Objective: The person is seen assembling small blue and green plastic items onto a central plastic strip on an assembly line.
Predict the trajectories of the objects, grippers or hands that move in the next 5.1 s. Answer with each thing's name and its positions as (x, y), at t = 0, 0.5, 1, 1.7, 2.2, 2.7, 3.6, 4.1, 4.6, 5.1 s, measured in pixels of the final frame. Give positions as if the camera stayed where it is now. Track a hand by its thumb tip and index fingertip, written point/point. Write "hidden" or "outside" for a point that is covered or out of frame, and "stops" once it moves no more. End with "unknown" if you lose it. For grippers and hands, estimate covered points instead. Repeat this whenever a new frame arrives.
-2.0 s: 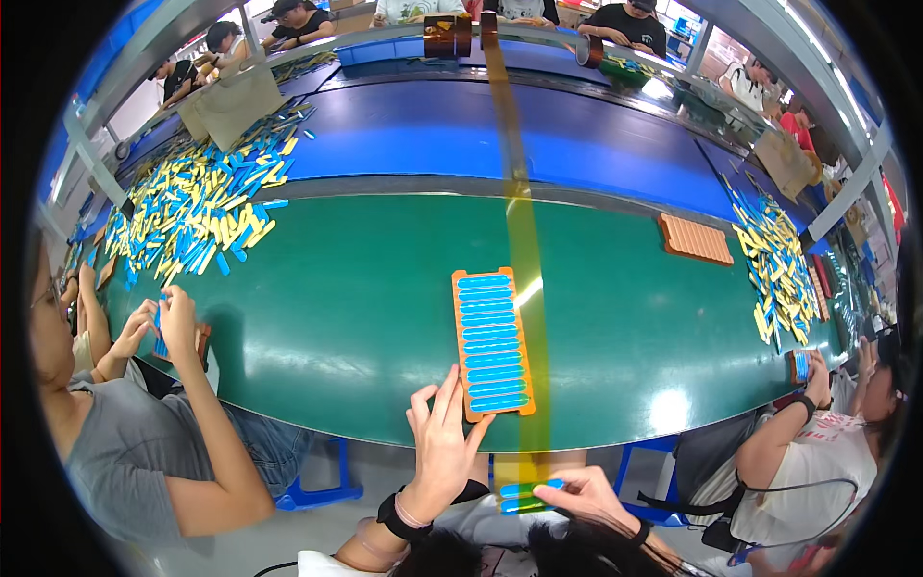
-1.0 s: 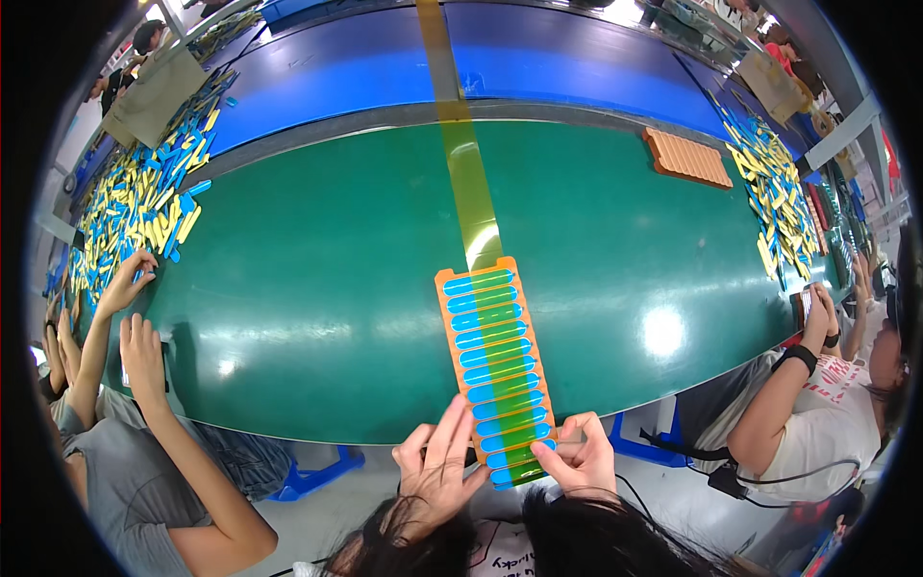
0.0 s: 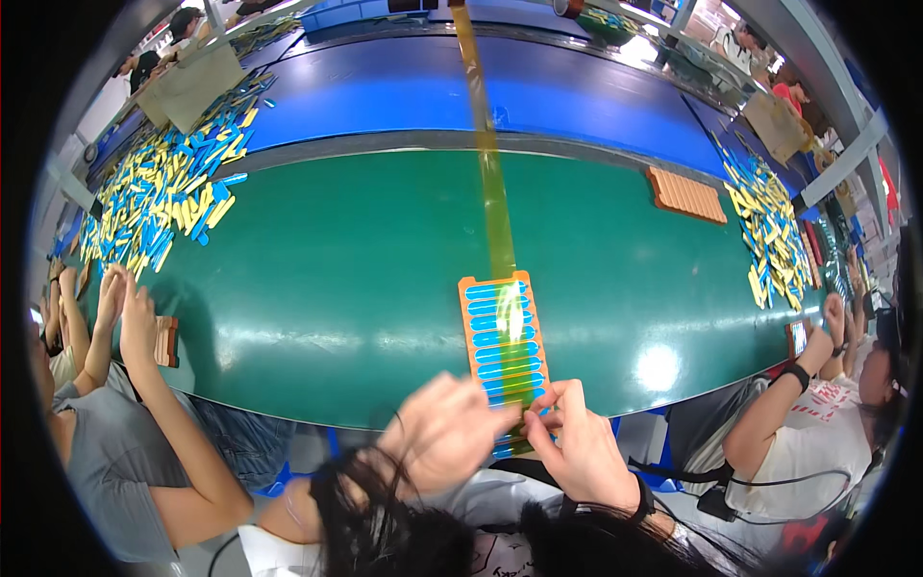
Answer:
orange grooved tray: (503, 353) (503, 353) (503, 353) (488, 366) (318, 197) (294, 178) stops
amber tape strip with blue plastic pieces: (513, 375) (501, 341) (503, 347) (560, 347) (526, 351) (498, 362) (530, 423) (529, 426) (529, 429) (512, 415)
left hand: (486, 426)/(520, 406) (474, 168)/(487, 176) (473, 204)/(471, 212) (502, 351)/(531, 333) (276, 229)/(294, 177) (494, 291)/(495, 297) (456, 439)/(471, 465) (466, 375)/(470, 358) (450, 403)/(451, 391) (469, 455)/(474, 452)
right hand: (528, 419)/(549, 404) (513, 422)/(529, 398) (498, 233)/(509, 206) (600, 247)/(601, 268) (540, 284)/(529, 301) (515, 282)/(506, 297) (545, 422)/(551, 420) (547, 426)/(550, 425) (545, 427)/(550, 426) (532, 411)/(524, 414)

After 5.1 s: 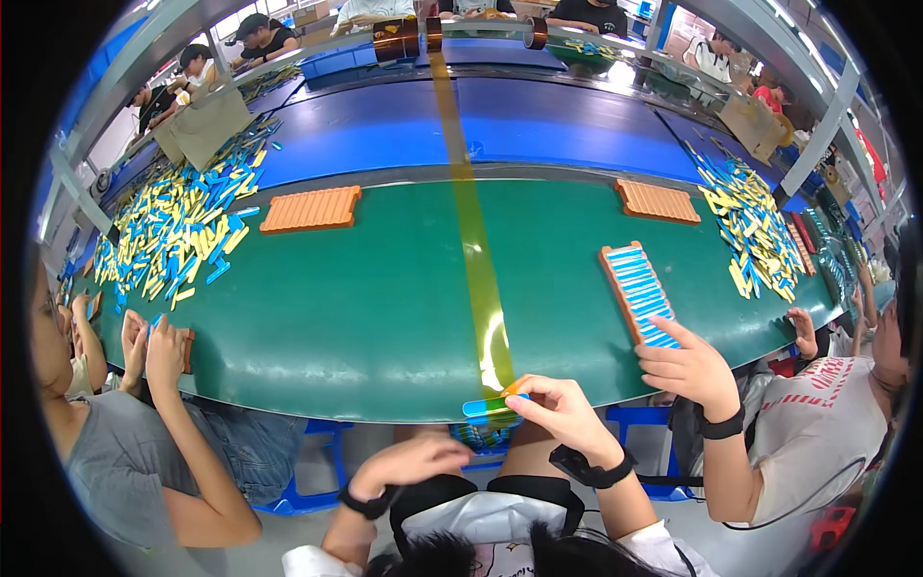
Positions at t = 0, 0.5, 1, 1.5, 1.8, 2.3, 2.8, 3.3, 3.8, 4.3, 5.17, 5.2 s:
orange grooved tray: (640, 299) (616, 294) (591, 336) (462, 349) (454, 348) (470, 340) stops
amber tape strip with blue plastic pieces: (493, 407) (432, 418) (411, 422) (375, 435) (496, 432) (493, 418) (489, 400) (485, 365) (480, 354) (480, 351) (479, 335) (479, 335)
left hand: (463, 458)/(469, 457) (433, 424)/(425, 418) (409, 425)/(402, 419) (365, 432)/(365, 426) (455, 442)/(437, 385) (466, 436)/(425, 351) (452, 427)/(460, 375) (455, 432)/(483, 395) (441, 430)/(475, 383) (439, 421)/(461, 377) (417, 325)/(453, 290) (416, 326)/(452, 291)
right hand: (511, 402)/(506, 407) (582, 388)/(637, 346) (572, 417)/(649, 361) (448, 447)/(491, 387) (511, 427)/(508, 423) (516, 416)/(525, 406) (513, 412)/(535, 403) (541, 381)/(553, 370) (510, 380)/(527, 362) (504, 386)/(521, 370) (495, 394)/(510, 374) (495, 394)/(510, 373)

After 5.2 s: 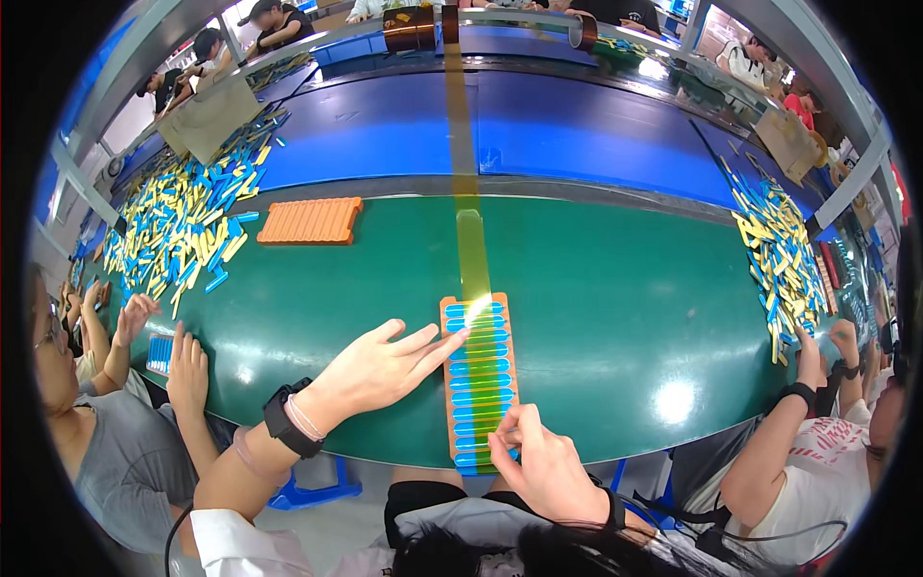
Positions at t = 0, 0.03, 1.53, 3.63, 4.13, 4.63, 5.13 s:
orange grooved tray: (162, 355) (162, 355) (162, 355) (374, 340) (426, 349) (473, 413) (494, 396)
amber tape strip with blue plastic pieces: (485, 382) (484, 382) (482, 372) (454, 383) (505, 497) (502, 496) (504, 470)
left hand: (420, 364)/(461, 331) (420, 365)/(460, 332) (464, 214)/(480, 218) (412, 398)/(324, 354) (429, 421)/(399, 377) (473, 505)/(443, 450) (481, 485)/(456, 428)
right hand: (494, 444)/(512, 426) (494, 443)/(512, 425) (467, 309)/(483, 287) (474, 298)/(465, 309) (514, 492)/(514, 494) (517, 492)/(518, 485) (520, 472)/(548, 465)

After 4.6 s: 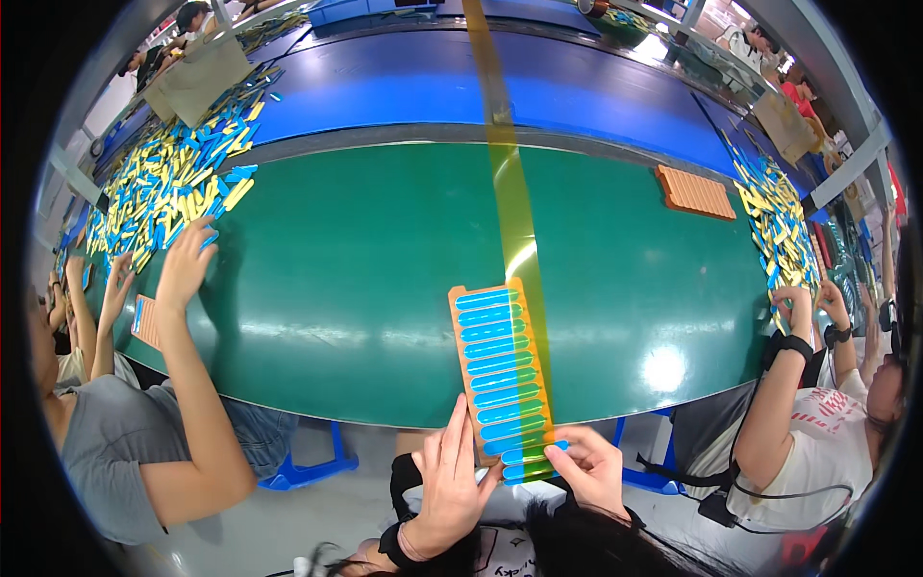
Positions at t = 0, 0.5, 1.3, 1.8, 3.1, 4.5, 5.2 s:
orange grooved tray: (499, 369) (518, 351) (517, 347) (517, 347) (517, 347) (521, 359) (333, 187)
amber tape strip with blue plastic pieces: (529, 459) (529, 431) (525, 380) (525, 380) (522, 334) (599, 323) (552, 334)
left hand: (497, 471)/(468, 412) (504, 449)/(480, 387) (486, 439)/(520, 411) (488, 439)/(517, 409) (494, 153)/(501, 161) (512, 315)/(569, 285) (485, 219)/(475, 213)
right hand: (546, 453)/(545, 446) (547, 431)/(574, 424) (557, 428)/(585, 420) (574, 402)/(589, 386) (528, 417)/(546, 390) (666, 276)/(635, 247) (595, 313)/(578, 277)

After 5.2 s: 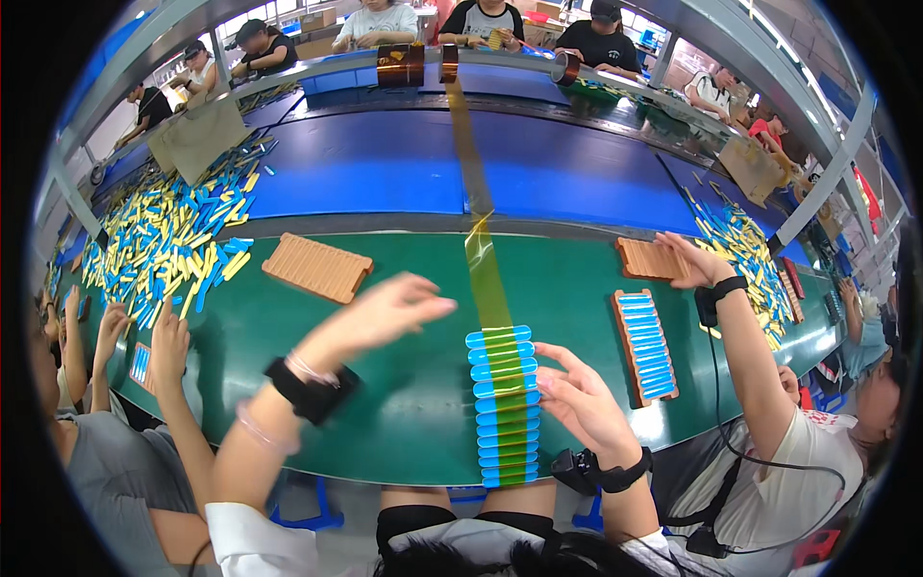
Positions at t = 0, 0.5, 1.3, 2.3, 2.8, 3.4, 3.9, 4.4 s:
orange grooved tray: (645, 346) (645, 346) (450, 415) (445, 407) (480, 418) (486, 403) stops
amber tape strip with blue plastic pieces: (506, 401) (462, 410) (437, 520) (507, 499) (501, 490) (500, 469) (496, 449) (492, 428)
left hand: (444, 302)/(437, 294) (449, 337)/(464, 343) (438, 519)/(443, 515) (456, 474)/(420, 433) (476, 504)/(452, 453) (468, 492)/(454, 444) (467, 493)/(495, 475) (460, 496)/(485, 466)
right hand: (542, 381)/(528, 349) (627, 415)/(685, 373) (448, 473)/(502, 420) (515, 503)/(511, 494) (521, 486)/(529, 475) (522, 474)/(542, 462) (522, 475)/(540, 464) (513, 451)/(531, 435)

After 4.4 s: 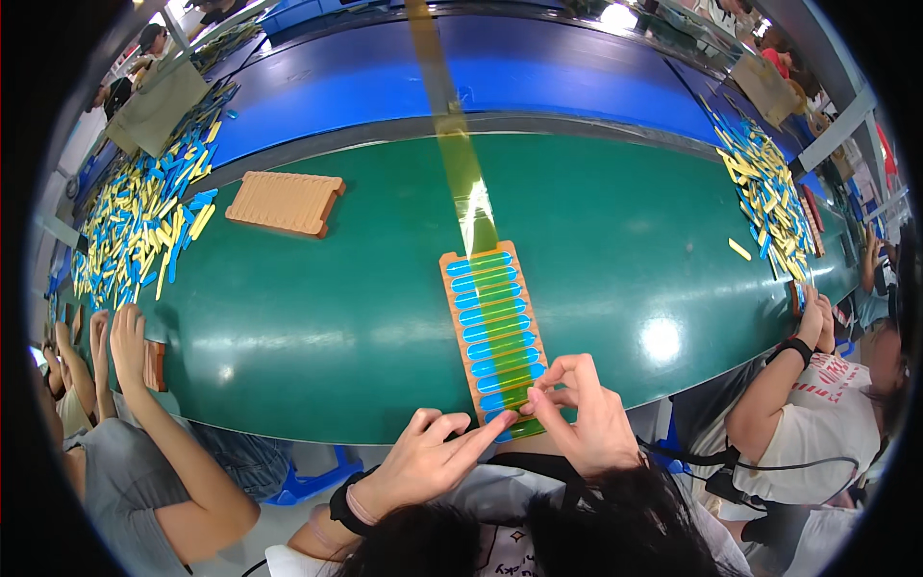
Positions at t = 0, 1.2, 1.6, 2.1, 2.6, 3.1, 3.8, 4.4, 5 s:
orange grooved tray: (495, 336) (495, 336) (495, 336) (495, 336) (521, 311) (707, 190) stops
amber tape strip with blue plastic pieces: (506, 368) (505, 326) (508, 330) (501, 333) (423, 352) (448, 349) (459, 365) (505, 410) (500, 416)
left hand: (473, 449)/(500, 414) (463, 155)/(473, 165) (466, 179)/(465, 189) (437, 152)/(414, 133) (395, 262)/(420, 257) (433, 260)/(447, 259) (432, 264)/(441, 275) (419, 463)/(442, 463) (508, 394)/(508, 377)
right hand: (532, 396)/(554, 376) (495, 344)/(509, 308) (478, 216)/(488, 184) (590, 309)/(594, 262) (499, 330)/(492, 247) (657, 221)/(662, 183) (457, 257)/(458, 267) (521, 398)/(521, 397) (513, 404)/(513, 403)

